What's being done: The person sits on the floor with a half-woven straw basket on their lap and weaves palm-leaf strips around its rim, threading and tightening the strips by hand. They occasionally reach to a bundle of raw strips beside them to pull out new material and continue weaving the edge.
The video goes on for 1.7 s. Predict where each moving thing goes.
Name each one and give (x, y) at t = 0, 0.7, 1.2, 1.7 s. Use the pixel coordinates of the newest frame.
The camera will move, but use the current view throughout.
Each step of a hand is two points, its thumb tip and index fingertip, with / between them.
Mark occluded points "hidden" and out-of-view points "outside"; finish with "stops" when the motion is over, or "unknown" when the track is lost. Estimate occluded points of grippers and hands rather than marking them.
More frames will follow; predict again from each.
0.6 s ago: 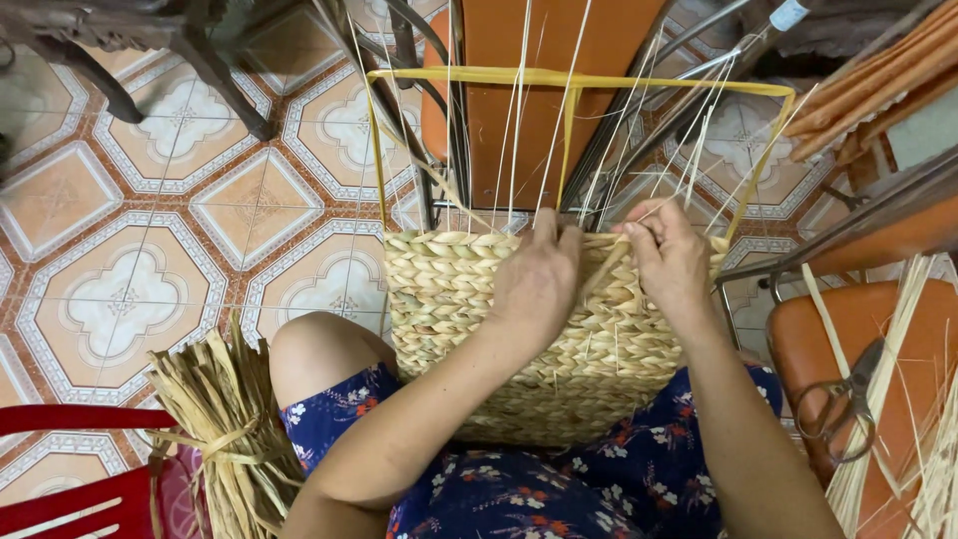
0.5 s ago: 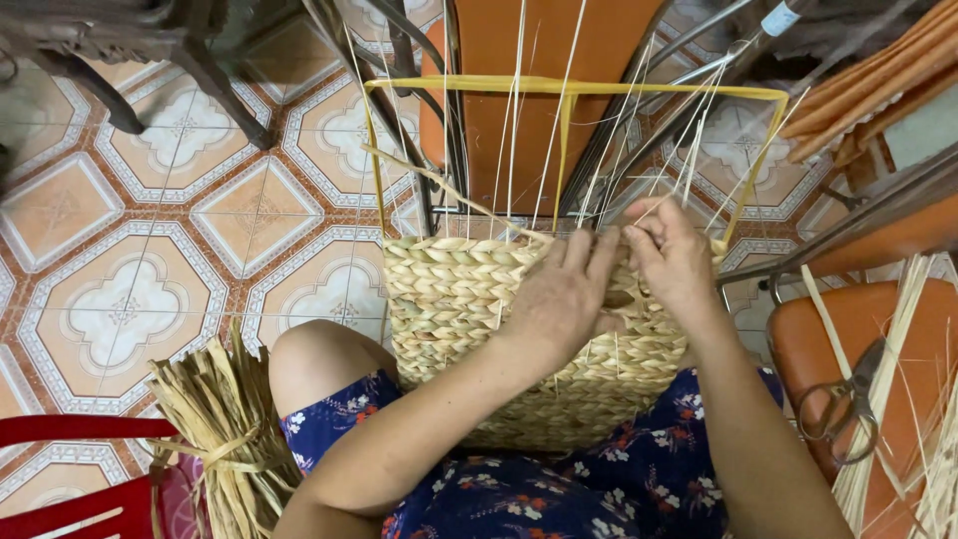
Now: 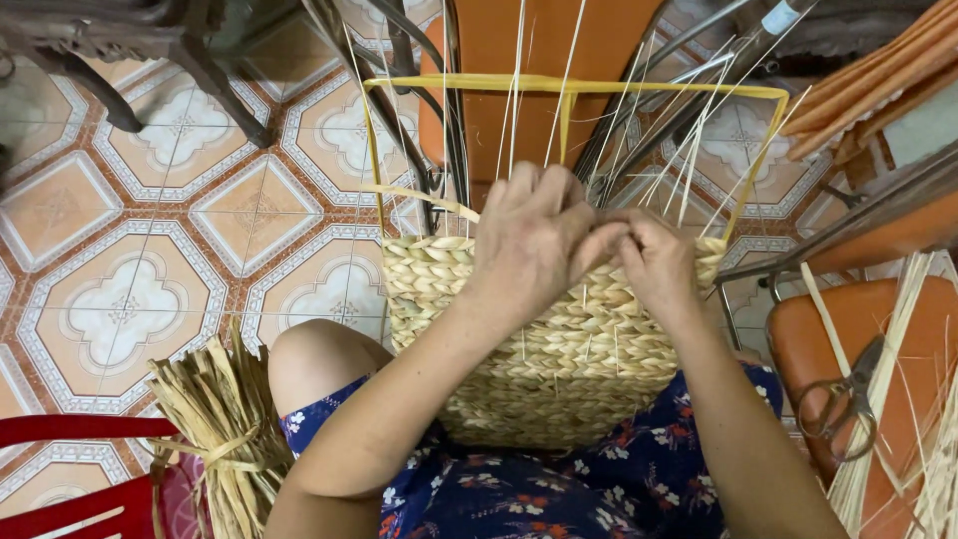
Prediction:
pale palm-leaf weaving strip: (446, 205) (458, 223) (429, 226) (430, 227)
left hand: (615, 239)/(587, 217) (590, 243)/(579, 217) (583, 252)/(555, 231) (552, 250)/(544, 237)
right hand: (607, 231)/(602, 231) (610, 235)/(600, 233) (607, 224)/(606, 222) (629, 221)/(623, 222)

